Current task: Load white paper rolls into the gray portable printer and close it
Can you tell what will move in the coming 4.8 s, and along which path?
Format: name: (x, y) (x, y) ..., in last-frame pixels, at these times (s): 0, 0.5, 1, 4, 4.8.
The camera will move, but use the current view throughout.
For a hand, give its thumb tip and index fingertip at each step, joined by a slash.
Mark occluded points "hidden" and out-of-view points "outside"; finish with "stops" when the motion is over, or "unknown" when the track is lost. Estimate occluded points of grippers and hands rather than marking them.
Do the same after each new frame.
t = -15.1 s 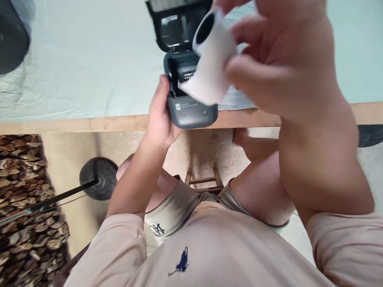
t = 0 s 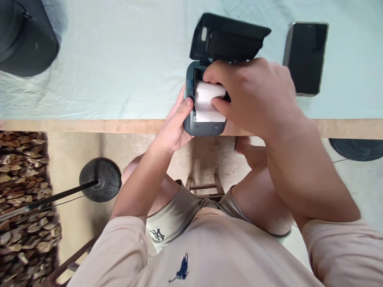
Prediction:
gray portable printer: (205, 97) (201, 90) (199, 88) (197, 93) (209, 95)
thin white paper roll with wide black core: hidden (252, 84) (252, 84) (198, 117) (213, 94)
white paper roll with narrow core: (209, 97) (243, 45) hidden (283, 64) (283, 64)
left hand: (182, 94)/(191, 90) (177, 83)/(205, 88) (177, 82)/(208, 84) (168, 84)/(205, 86) (197, 96)/(209, 90)
right hand: (220, 100)/(212, 83) (268, 66)/(261, 29) unknown

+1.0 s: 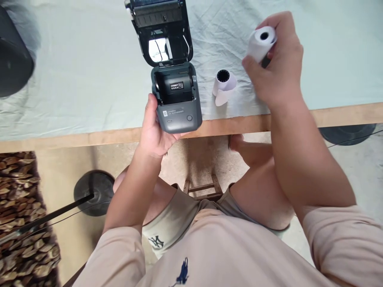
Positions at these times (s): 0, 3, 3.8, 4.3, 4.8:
gray portable printer: (176, 94) (176, 99) (187, 100) (180, 98) (174, 95)
thin white paper roll with wide black core: (224, 85) (179, 121) (190, 98) (211, 77) (234, 55)
left hand: (152, 90)/(184, 89) (144, 93)/(183, 91) (174, 103)/(187, 95) (165, 101)/(183, 100) (156, 97)/(181, 98)

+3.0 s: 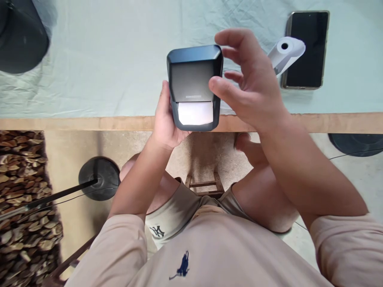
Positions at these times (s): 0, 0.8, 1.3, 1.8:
gray portable printer: (194, 88) (207, 89) (200, 87) (194, 83)
thin white paper roll with wide black core: (195, 112) (210, 88) (236, 67) (264, 44)
left hand: (163, 78)/(202, 80) (193, 91)/(206, 84) (184, 88)/(202, 89) (175, 84)/(201, 87)

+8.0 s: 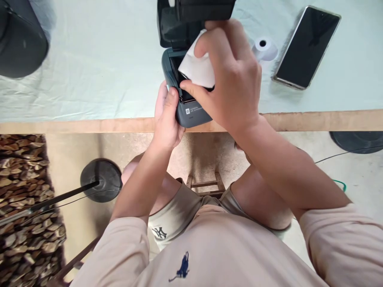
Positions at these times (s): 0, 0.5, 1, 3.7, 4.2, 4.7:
gray portable printer: (184, 86) (186, 86) (188, 82) (189, 88) (184, 86) (203, 92)
thin white paper roll with wide black core: (199, 64) (200, 70) (198, 73) (187, 113) (180, 115) (209, 92)
left hand: (171, 85)/(182, 78) (164, 79)/(185, 75) (164, 77)/(189, 75) (157, 74)/(194, 73) (168, 83)/(185, 86) (187, 83)/(201, 86)
right hand: (191, 84)/(198, 55) (211, 70)/(207, 62) (210, 71)/(213, 69) (195, 86)/(193, 43) (195, 99)/(186, 40) (216, 76)/(211, 70)

